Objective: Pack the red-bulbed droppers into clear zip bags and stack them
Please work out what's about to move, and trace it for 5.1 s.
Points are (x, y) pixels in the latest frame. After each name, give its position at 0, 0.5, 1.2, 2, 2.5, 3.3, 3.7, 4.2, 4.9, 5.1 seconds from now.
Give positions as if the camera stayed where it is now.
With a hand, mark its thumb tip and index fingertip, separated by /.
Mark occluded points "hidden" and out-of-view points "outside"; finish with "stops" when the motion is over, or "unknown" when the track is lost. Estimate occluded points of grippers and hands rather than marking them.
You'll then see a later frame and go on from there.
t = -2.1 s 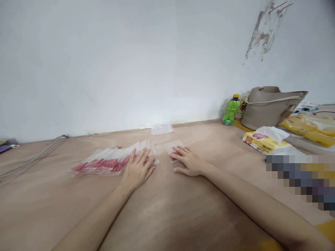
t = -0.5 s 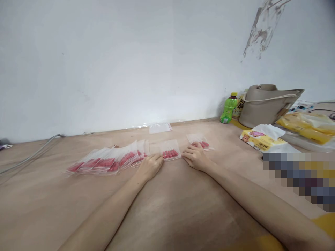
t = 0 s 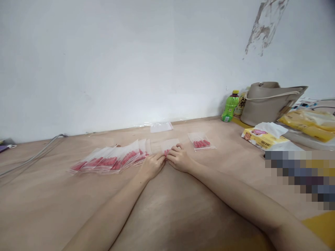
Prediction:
zip bag of red droppers: (170, 149) (171, 149) (173, 149) (198, 141) stops
zip bag of red droppers: hidden hidden hidden (159, 149) (167, 149) stops
left hand: (165, 159)/(166, 159) (165, 160)/(165, 161) (165, 162)/(166, 152) (167, 158)/(169, 158) (163, 161)/(166, 156) (163, 160)/(164, 160) (162, 159)/(163, 159) (163, 160)/(163, 161) (165, 159)/(166, 158) (165, 158)/(166, 159)
right hand: (168, 158)/(168, 159) (177, 156)/(179, 158) (186, 153)/(182, 154) (195, 153)/(197, 146) (180, 154)/(182, 156) (178, 155)/(178, 156) (165, 157)/(166, 159) (177, 155)/(179, 157) (173, 157)/(173, 159) (169, 156)/(170, 158)

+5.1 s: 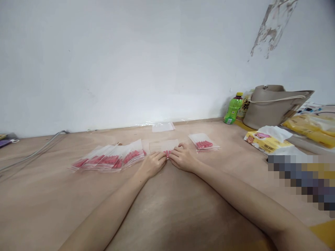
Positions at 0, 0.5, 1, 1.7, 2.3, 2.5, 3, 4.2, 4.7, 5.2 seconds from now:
zip bag of red droppers: (169, 149) (168, 150) (169, 149) (197, 142) stops
zip bag of red droppers: hidden hidden hidden (140, 149) (160, 147) (162, 147) (161, 149) (170, 148) stops
left hand: (167, 158)/(167, 159) (166, 159)/(166, 161) (165, 158)/(161, 161) (143, 162)/(139, 150) (164, 155)/(167, 149) (167, 156)/(168, 148) (138, 158)/(144, 156) (178, 157)/(180, 157) (179, 155)/(179, 159) (169, 157)/(170, 159)
right hand: (171, 156)/(172, 158) (176, 155)/(178, 157) (180, 156)/(181, 155) (208, 143)/(203, 141) (181, 157)/(177, 152) (175, 155)/(169, 147) (175, 151)/(169, 148) (183, 154)/(184, 157) stops

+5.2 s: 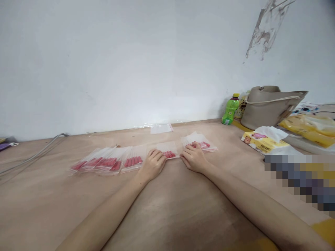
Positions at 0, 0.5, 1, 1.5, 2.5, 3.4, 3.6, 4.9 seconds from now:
zip bag of red droppers: (167, 151) (166, 151) (166, 153) (187, 144) (192, 145) stops
zip bag of red droppers: (134, 158) (134, 158) (134, 158) (136, 157) (160, 151) (163, 151) (163, 151) (165, 155)
left hand: (167, 159)/(167, 160) (163, 159)/(158, 163) (164, 164)/(160, 161) (145, 169)/(144, 160) (157, 162)/(161, 159) (171, 159)/(172, 159) (171, 158)/(172, 160) (152, 168)/(154, 160)
right hand: (182, 156)/(183, 157) (181, 155)/(182, 157) (178, 159)/(175, 157) (197, 148)/(193, 147) (172, 159)/(170, 156) (175, 157)/(176, 159) (175, 157)/(176, 159) (179, 158)/(175, 159)

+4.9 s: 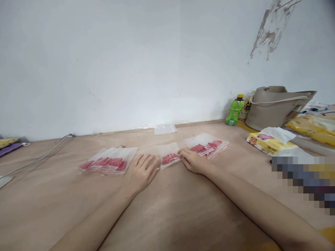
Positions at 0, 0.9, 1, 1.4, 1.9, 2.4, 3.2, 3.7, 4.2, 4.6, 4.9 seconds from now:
zip bag of red droppers: (170, 155) (200, 146) (199, 144) (199, 144) (199, 144) (199, 144) (199, 144) (199, 144) hidden hidden hidden
zip bag of red droppers: hidden (148, 155) (159, 154) (168, 156) (171, 154) (170, 152) (169, 155) (170, 156) (195, 146) (197, 146) (198, 144)
zip bag of red droppers: hidden hidden (123, 161) (123, 161) (123, 161) (123, 161) (123, 161) (123, 161) (124, 160) (138, 158) (165, 153)
left hand: (157, 168)/(159, 160) (151, 162)/(155, 159) (164, 162)/(167, 160) (167, 170)/(169, 160) (171, 165)/(172, 160) (178, 159)/(180, 162) (162, 164)/(161, 167) (165, 167)/(161, 166) (129, 175)/(128, 166) (146, 174)/(147, 165) (173, 167)/(175, 157)
right hand: (184, 158)/(180, 159) (207, 154)/(207, 146) (199, 158)/(198, 152) (184, 162)/(182, 161) (183, 158)/(183, 160) (183, 159)/(182, 161) (183, 159)/(183, 162) (181, 164)/(177, 161) (205, 143)/(201, 141) (215, 146)/(210, 146) (181, 165)/(177, 161)

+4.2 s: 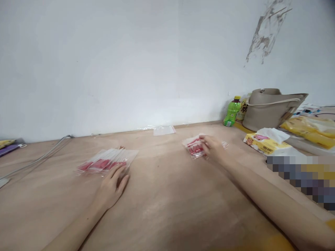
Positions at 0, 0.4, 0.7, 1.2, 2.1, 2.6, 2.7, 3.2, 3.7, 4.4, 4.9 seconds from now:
zip bag of red droppers: (123, 160) (137, 159) (164, 153) (169, 155) (169, 153) (169, 153) (169, 153) (169, 154) (169, 154) (181, 147) (188, 145)
left hand: (128, 175)/(128, 166) (146, 174)/(146, 165) (172, 167)/(174, 157) (165, 168)/(172, 164) (176, 165)/(178, 161) (179, 160)/(179, 163) (179, 160)/(178, 163) (166, 163)/(166, 165) (163, 162)/(160, 166) (142, 165)/(142, 160) (115, 167)/(107, 163)
right hand: (204, 143)/(200, 141) (213, 147)/(208, 146) (180, 165)/(176, 161) (186, 162)/(179, 159) (183, 161)/(183, 162) (182, 160)/(182, 161) (182, 160)/(183, 162) (183, 159)/(183, 161) (182, 160)/(183, 162) (189, 152)/(184, 151) (191, 163)/(189, 164)

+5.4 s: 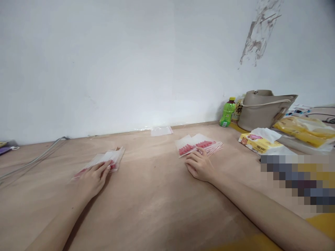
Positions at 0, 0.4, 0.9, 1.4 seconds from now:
zip bag of red droppers: (105, 162) (143, 157) (164, 157) (164, 156)
left hand: (109, 166)/(111, 161) (152, 163)/(154, 158) (161, 171)/(163, 161) (160, 168)/(165, 165)
right hand: (189, 163)/(186, 165) (188, 163)/(186, 165) (182, 165)/(180, 165) (177, 162)/(178, 164)

